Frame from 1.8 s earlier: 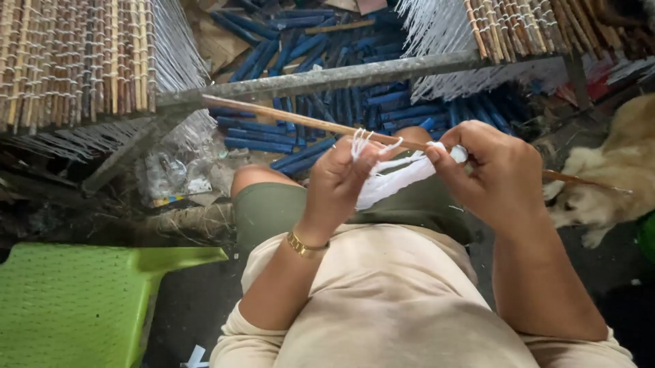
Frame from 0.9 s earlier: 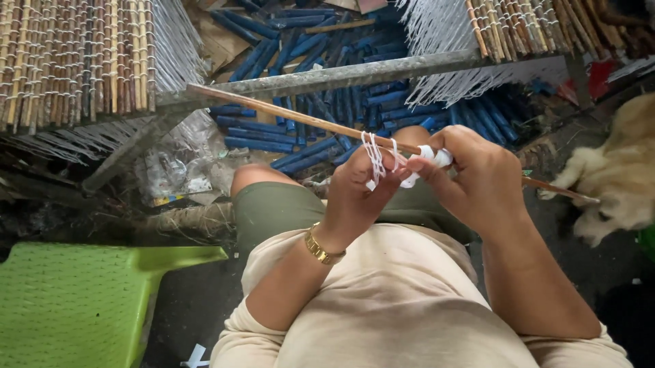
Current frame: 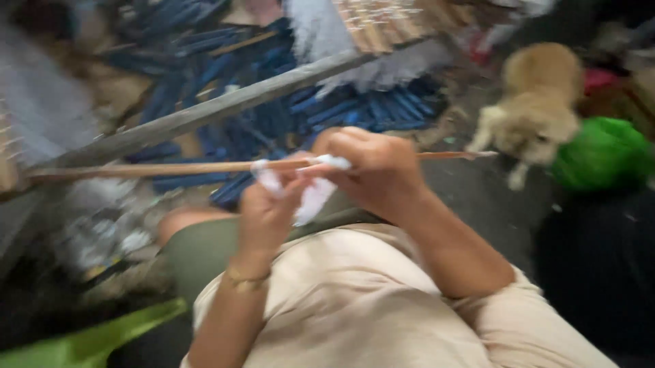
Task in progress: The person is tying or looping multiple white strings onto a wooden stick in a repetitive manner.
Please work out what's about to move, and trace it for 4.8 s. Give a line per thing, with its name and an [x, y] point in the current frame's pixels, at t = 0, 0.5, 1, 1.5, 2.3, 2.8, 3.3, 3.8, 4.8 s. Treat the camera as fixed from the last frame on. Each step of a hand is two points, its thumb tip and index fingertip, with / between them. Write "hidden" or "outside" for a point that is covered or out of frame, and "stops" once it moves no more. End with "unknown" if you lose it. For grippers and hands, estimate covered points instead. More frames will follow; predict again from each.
wooden stick: [261, 166] [310, 149] [299, 146] [280, 142] [309, 101] [328, 75] [320, 91] [263, 136] [229, 129]
bundle of white strings: [317, 187] [316, 179] [313, 180] [294, 179] [319, 146] [335, 125] [337, 133] [314, 168] [312, 174]
left hand: [310, 179]/[312, 184] [277, 180]/[277, 147] [237, 165]/[231, 165] [137, 167]/[147, 169] [181, 177]/[208, 187] [248, 126]/[230, 83] [257, 127]/[246, 88] [243, 136]/[247, 119] [268, 154]/[284, 156]
right hand: [306, 168]/[325, 163] [331, 148]/[343, 147] [326, 142]/[340, 143] [314, 142]/[320, 144] unknown

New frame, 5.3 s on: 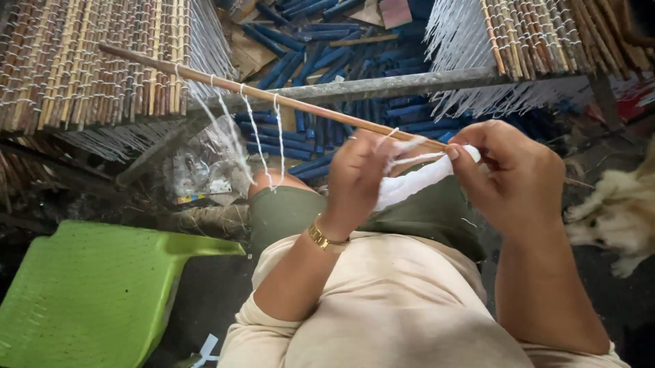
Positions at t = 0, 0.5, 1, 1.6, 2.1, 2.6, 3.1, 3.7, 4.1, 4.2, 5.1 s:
wooden stick: [353, 122] [343, 123] [355, 124] [381, 87] [351, 95] [346, 93] [321, 89] [390, 75] [396, 68] [373, 90] [275, 135]
bundle of white strings: [420, 178] [422, 187] [421, 175] [441, 160] [425, 167] [405, 161] [418, 151] [445, 149] [441, 145] [430, 138] [414, 172]
left hand: [388, 145]/[399, 151] [372, 139]/[384, 141] [375, 154]/[385, 144] [340, 216]/[336, 223] [366, 120]/[382, 139] [331, 164]/[330, 151] [346, 113]/[353, 144] [309, 127]/[326, 154] [350, 167]/[357, 166] [390, 151]/[401, 138] [392, 161]/[404, 157]
right hand: [456, 148]/[458, 148] [444, 152]/[460, 158] [453, 154]/[461, 150] [495, 118]/[479, 108] [462, 127]/[447, 110] [443, 120]/[429, 112] [435, 125]/[426, 118] [484, 101]/[479, 97] [484, 90]/[479, 84] [459, 112]/[453, 105] [446, 148]/[450, 133]

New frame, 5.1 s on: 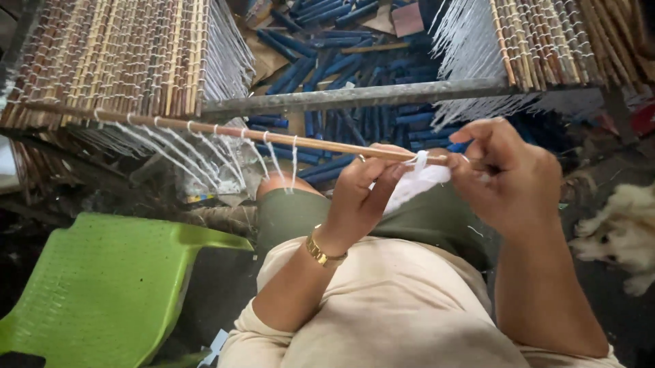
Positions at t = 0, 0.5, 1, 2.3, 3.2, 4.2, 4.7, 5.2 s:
wooden stick: [287, 140] [272, 113] [272, 111] [272, 110] [278, 101] [275, 94] [335, 67] [328, 60]
bundle of white strings: [422, 180] [425, 175] [417, 183] [416, 179] [404, 185] [393, 187] [387, 185] [409, 161]
left hand: [401, 169]/[412, 165] [385, 156]/[389, 142] [392, 158]/[398, 155] [393, 156]/[398, 145] [382, 150]/[396, 147] [338, 129]/[346, 152] [317, 151]/[331, 176] [347, 188]/[355, 186]
right hand: [455, 157]/[459, 143] [445, 153]/[449, 163] [439, 155]/[449, 164] [447, 153]/[448, 162] [437, 154]/[452, 157] [441, 149]/[445, 146] [480, 109]/[488, 107] [479, 104]/[483, 98]

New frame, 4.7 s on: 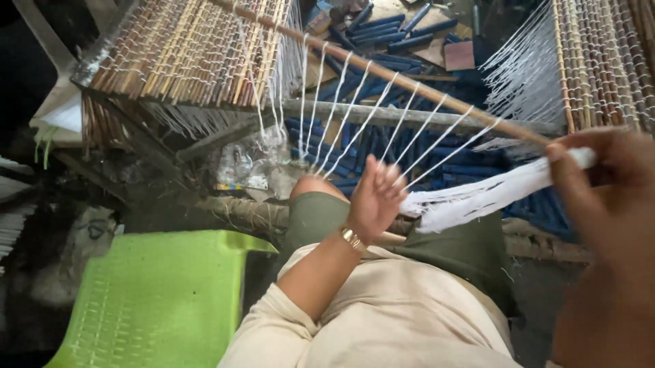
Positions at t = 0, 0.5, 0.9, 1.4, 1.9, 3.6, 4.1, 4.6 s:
wooden stick: [409, 84] [407, 76] [352, 96] [341, 97] [339, 97] [314, 75] [322, 70] [370, 100]
bundle of white strings: [501, 191] [507, 177] [476, 202] [478, 203] [468, 211] [465, 267] stops
left hand: [370, 160]/[378, 186] [385, 201]/[393, 201] [463, 157]/[483, 155] [465, 180]/[469, 181] [461, 173]/[468, 178] [419, 152]/[430, 132] [468, 179]/[461, 181] [480, 189]/[488, 191]
right hand: [550, 148]/[558, 147] [552, 142]/[556, 137] [525, 182]/[512, 176] [526, 188]/[515, 180] [503, 183]/[516, 191] unknown

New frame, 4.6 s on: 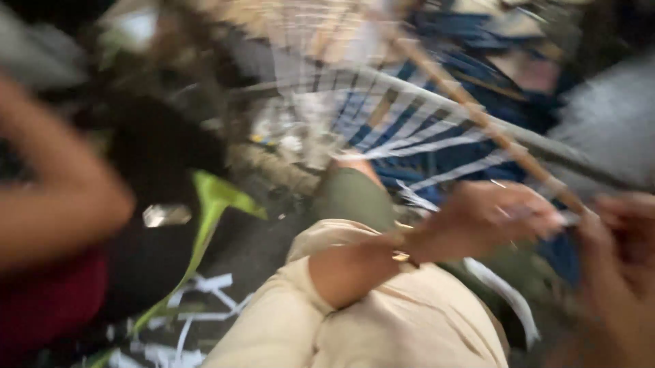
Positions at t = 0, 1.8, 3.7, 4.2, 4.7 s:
left hand: [552, 221]/[554, 225] [469, 86]/[557, 87] unknown

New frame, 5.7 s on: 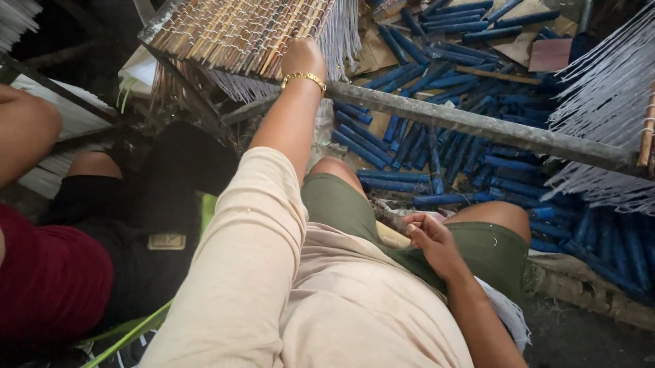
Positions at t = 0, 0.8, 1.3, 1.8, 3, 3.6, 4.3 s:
bundle of white strings: [504, 310] [465, 279] [501, 272] [551, 275] [474, 234] [471, 218] [485, 204]
wooden stick: hidden hidden hidden hidden outside [651, 327] [571, 323]
left hand: [303, 52]/[311, 61] [333, 93]/[328, 79] [405, 227]/[409, 227] [548, 255]/[551, 224] [459, 232]/[452, 229] [484, 179]/[493, 185] [470, 190]/[492, 194]
right hand: [412, 225]/[405, 222] [443, 285]/[457, 257] [496, 273]/[495, 281] [564, 269]/[550, 271] outside [513, 237]/[554, 258] [500, 218]/[526, 241]

